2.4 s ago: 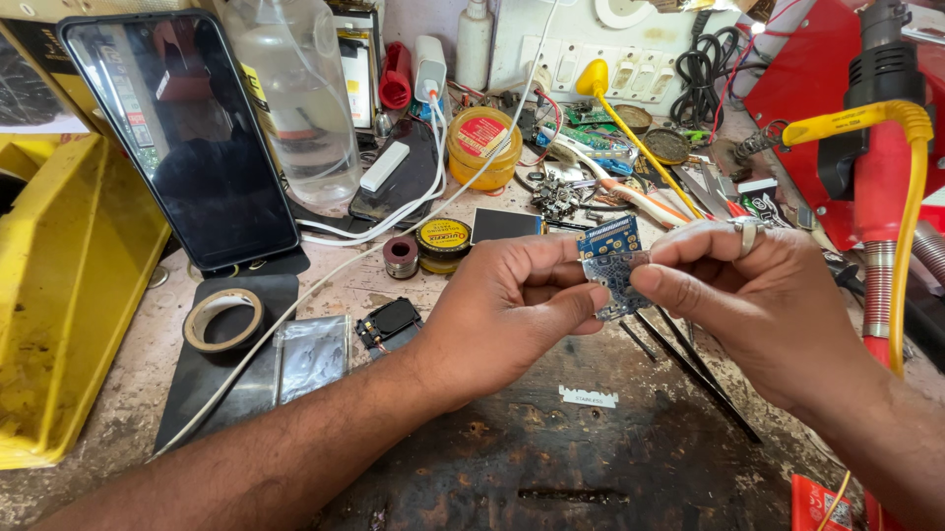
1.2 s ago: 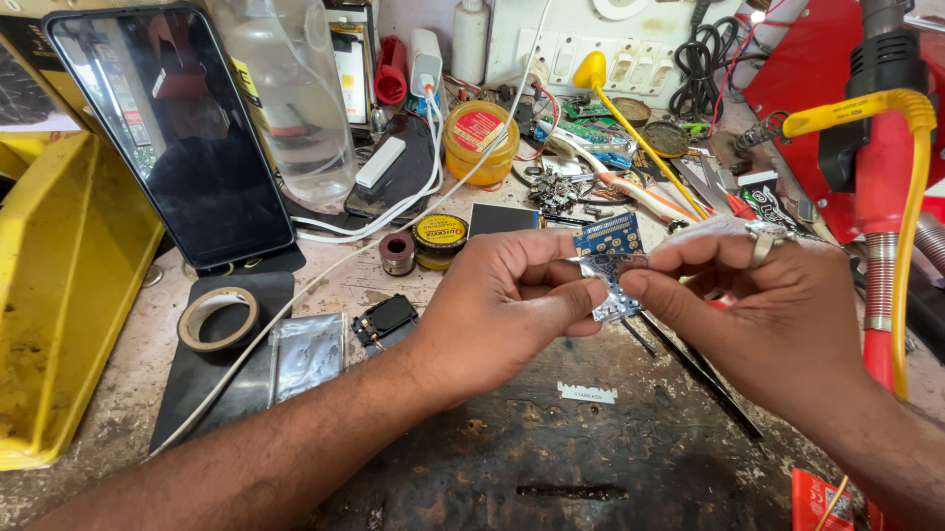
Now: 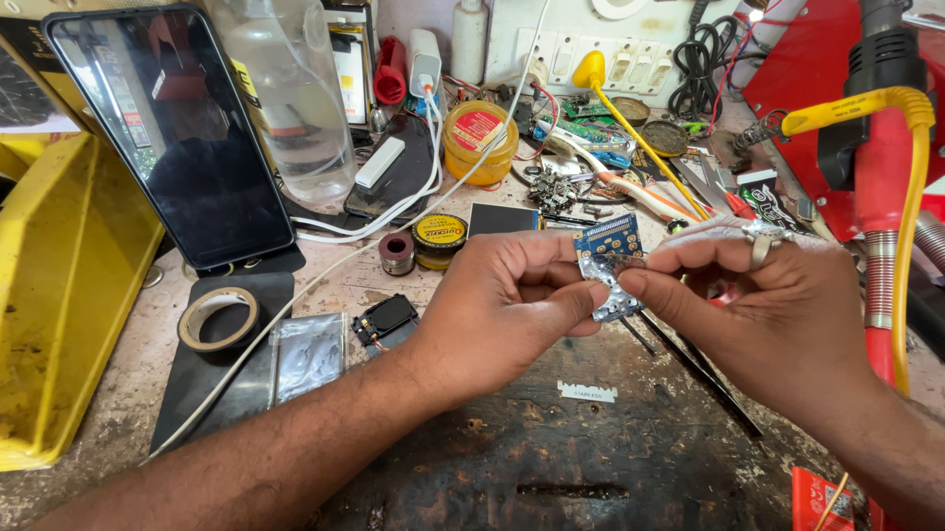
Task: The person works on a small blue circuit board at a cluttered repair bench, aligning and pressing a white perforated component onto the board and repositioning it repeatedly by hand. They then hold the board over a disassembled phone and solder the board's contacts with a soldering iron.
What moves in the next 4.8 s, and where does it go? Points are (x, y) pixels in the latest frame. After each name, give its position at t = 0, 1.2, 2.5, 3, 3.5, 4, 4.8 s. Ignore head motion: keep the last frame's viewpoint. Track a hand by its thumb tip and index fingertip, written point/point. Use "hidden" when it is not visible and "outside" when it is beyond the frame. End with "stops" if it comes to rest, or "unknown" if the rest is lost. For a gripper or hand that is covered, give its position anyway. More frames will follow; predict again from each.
left hand: (598, 294)/(613, 284) (592, 285)/(602, 272) (598, 295)/(612, 286) (598, 294)/(600, 302) (585, 266)/(586, 255) (598, 295)/(606, 257) (581, 302)/(607, 239)
right hand: (643, 286)/(649, 275) (635, 285)/(661, 247) (644, 292)/(641, 265) (639, 296)/(644, 277) (649, 261)/(632, 258) (624, 285)/(626, 270) (619, 289)/(619, 235)

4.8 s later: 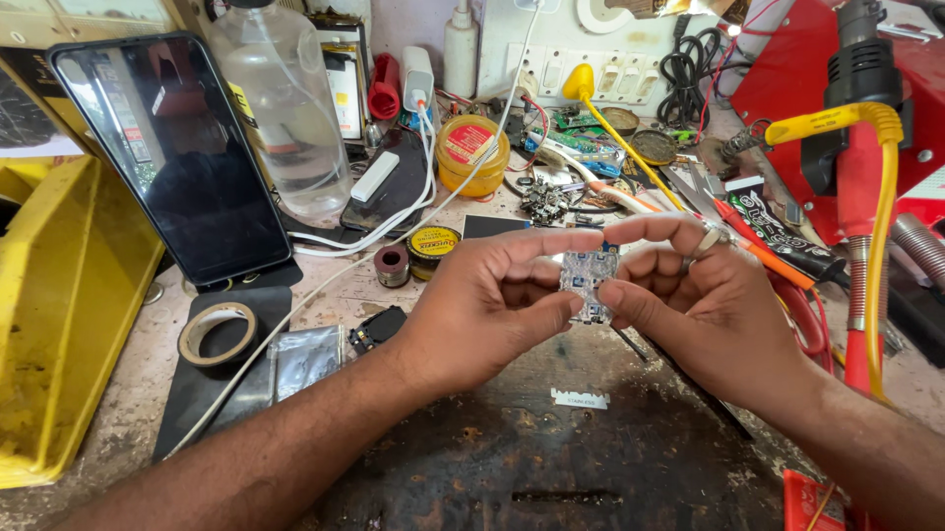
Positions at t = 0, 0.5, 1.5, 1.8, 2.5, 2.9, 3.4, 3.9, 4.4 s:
small blue circuit board: (591, 283) (589, 273) (590, 300) (582, 306) (570, 292) (576, 296) (564, 290) (564, 267) (585, 277)
white perforated keypad film: (589, 285) (588, 274) (588, 308) (580, 315) (570, 302) (574, 306) (564, 298) (564, 277) (584, 286)
left hand: (575, 309)/(599, 246) (570, 308)/(597, 230) (573, 334)/(599, 273) (580, 322)/(595, 299) (561, 310)/(574, 288) (565, 311)/(575, 283) (556, 302)/(556, 283) (561, 282)/(547, 237) (563, 281)/(573, 258)
right hand: (613, 296)/(612, 243) (618, 308)/(613, 236) (630, 289)/(619, 262) (622, 295)/(610, 265) (592, 306)/(596, 258) (605, 295)/(603, 261) (592, 298)/(588, 252) (604, 291)/(615, 220) (605, 305)/(618, 304)

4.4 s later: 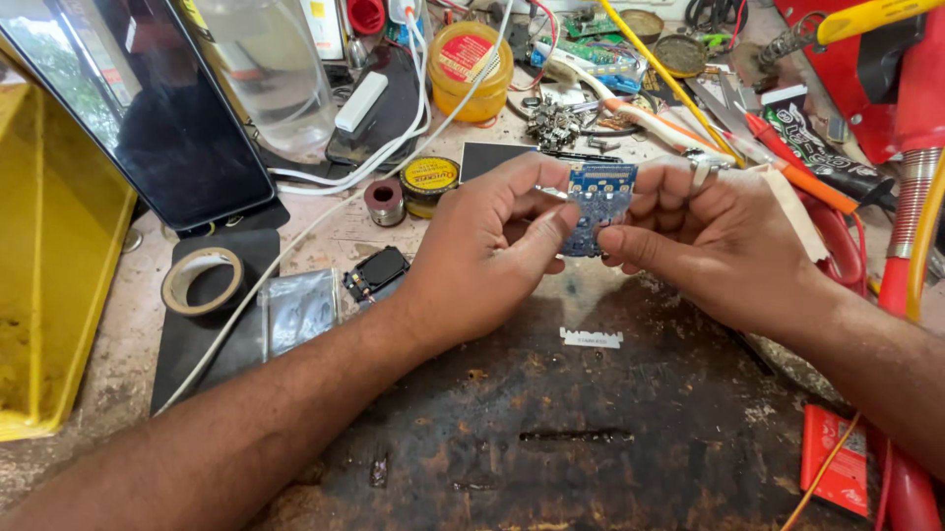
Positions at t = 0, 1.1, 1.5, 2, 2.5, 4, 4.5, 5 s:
small blue circuit board: (596, 209) (577, 177) (592, 175) (605, 180) (594, 184) (573, 263) (571, 278) (572, 294)
black tweezers: (723, 327) (723, 327) (723, 327) (723, 327) (723, 327) (723, 327) (679, 279) (680, 179)
left hand: (572, 214)/(584, 188) (567, 198)/(574, 184) (574, 194)/(578, 182) (583, 200)/(587, 178) (575, 210)/(575, 146) (573, 271)/(585, 209) (581, 270)/(574, 220) (558, 253)/(537, 242)
right hand: (617, 239)/(631, 237) (643, 215)/(626, 168) (648, 222)/(640, 170) (644, 237)/(649, 183) (646, 240)/(642, 186) (693, 278)/(729, 258) (706, 309)/(721, 273) (700, 207)/(684, 147)

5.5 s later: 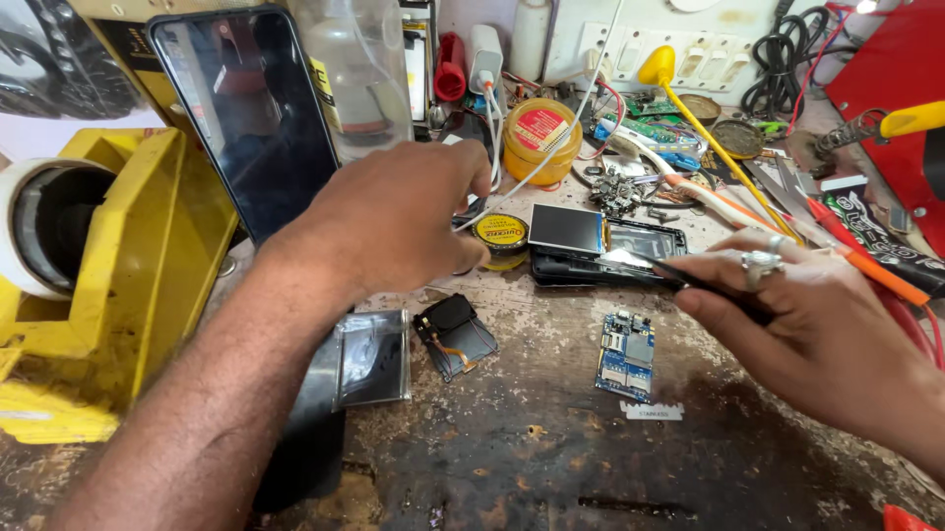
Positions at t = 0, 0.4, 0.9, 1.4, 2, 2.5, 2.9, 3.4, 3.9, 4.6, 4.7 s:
small blue circuit board: (626, 355) (626, 355) (626, 355) (626, 355) (626, 355) (626, 355) (626, 355) (626, 355) (626, 355) (626, 348) (649, 358)
black tweezers: (694, 282) (623, 279) (574, 263) (571, 261) (570, 259) (570, 259) (566, 259) (569, 259) (664, 229) (724, 184) (725, 179)
left hand: (472, 259)/(467, 192) (490, 295)/(459, 197) (490, 285)/(460, 193) (489, 278)/(464, 198) (495, 266)/(467, 204) (499, 258)/(468, 203) (501, 257)/(469, 203) (499, 256)/(468, 201) (522, 237)/(489, 195) (639, 390)/(592, 321) (633, 389)/(624, 324)
right hand: (690, 308)/(685, 273) (618, 312)/(632, 270) (590, 288)/(592, 261) (586, 283)/(593, 263) (586, 282)/(589, 259) (589, 279)/(594, 258) (584, 277)/(589, 258) (578, 278)/(590, 257) (656, 250)/(659, 225) (737, 226)/(738, 202) (739, 221)/(742, 200)

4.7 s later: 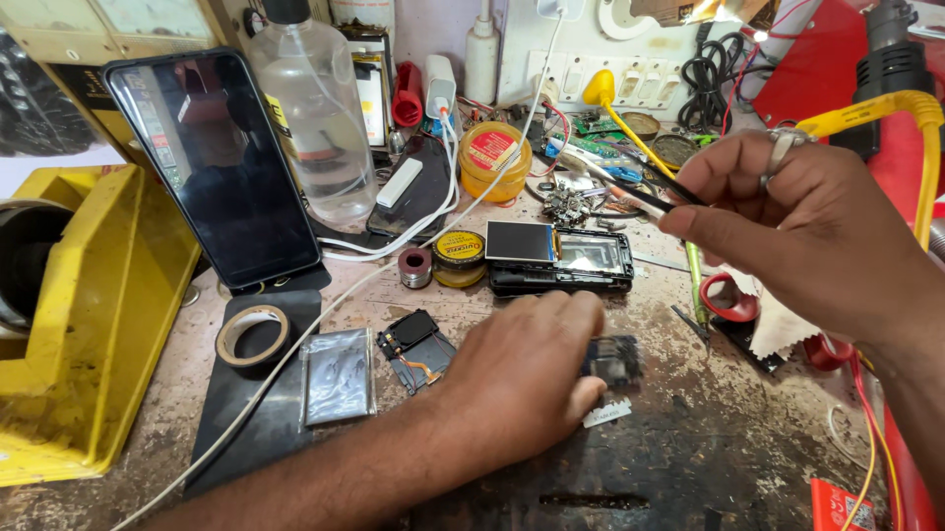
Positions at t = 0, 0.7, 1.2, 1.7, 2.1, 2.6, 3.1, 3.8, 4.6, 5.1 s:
small blue circuit board: (608, 360) (536, 212) (531, 183) (538, 184) (538, 186) (539, 183) (551, 189) (559, 199) (558, 193) (557, 191)
black tweezers: (654, 190) (723, 204) (654, 230) (637, 234) (638, 234) (639, 234) (646, 235) (642, 236) (650, 236) (651, 235)
left hand: (598, 392)/(586, 329) (531, 204)/(525, 144) (524, 176)/(536, 125) (532, 178)/(542, 122) (534, 181)/(544, 124) (533, 175)/(543, 119) (546, 180)/(562, 128) (554, 191)/(578, 141) (556, 184)/(577, 131) (549, 185)/(570, 131)
right hand: (682, 227)/(684, 207) (701, 210)/(705, 186) (680, 235)/(658, 218) (667, 247)/(647, 227) (659, 242)/(643, 225) (657, 245)/(647, 227) (671, 245)/(659, 220) (666, 243)/(653, 220) (670, 239)/(662, 216) (666, 237)/(658, 212)

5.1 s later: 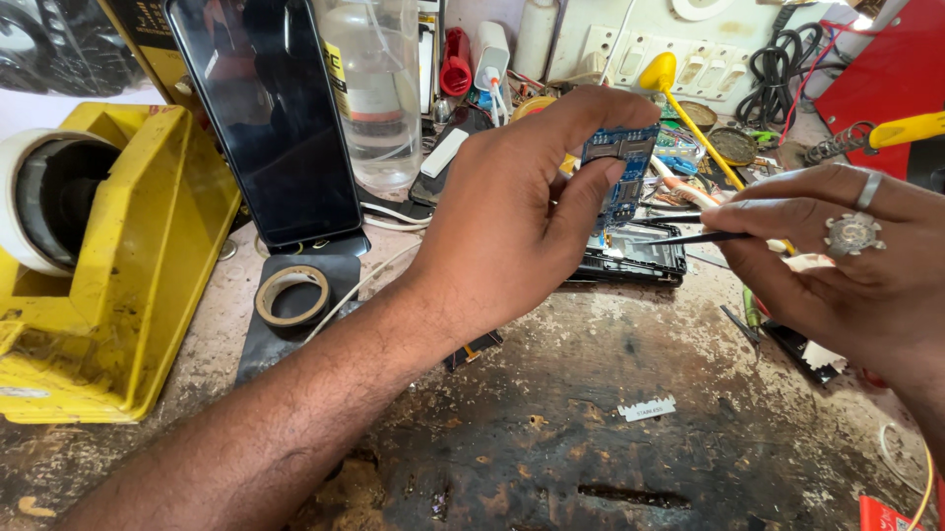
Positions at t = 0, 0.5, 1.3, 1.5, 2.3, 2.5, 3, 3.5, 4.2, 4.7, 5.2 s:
small blue circuit board: (619, 174) (618, 175) (618, 179) (613, 173) (578, 197) (580, 196) (613, 230) (621, 259) (592, 293) (594, 301) (595, 301)
black tweezers: (706, 230) (706, 231) (695, 237) (709, 229) (659, 332) stops
yellow-handled soldering iron: (889, 134) (889, 134) (889, 134) (889, 134) (889, 134) (889, 134) (890, 135) outside (855, 452) (840, 378) (802, 431)
left hand: (610, 166)/(641, 110) (615, 165)/(643, 106) (610, 175)/(642, 117) (610, 165)/(639, 105) (577, 203)/(583, 176) (577, 200)/(572, 175) (605, 241)/(599, 226) (612, 269)/(600, 241) (586, 302)/(595, 290) (588, 309)/(585, 286) (590, 311)/(596, 308)
right hand: (716, 234)/(712, 207) (715, 236)/(711, 209) (711, 244)/(703, 219) (719, 230)/(713, 206) (726, 241)/(767, 244) (779, 166)/(812, 177) (851, 149)/(877, 169) outside outside (917, 483)/(931, 458) (853, 483)/(882, 490)

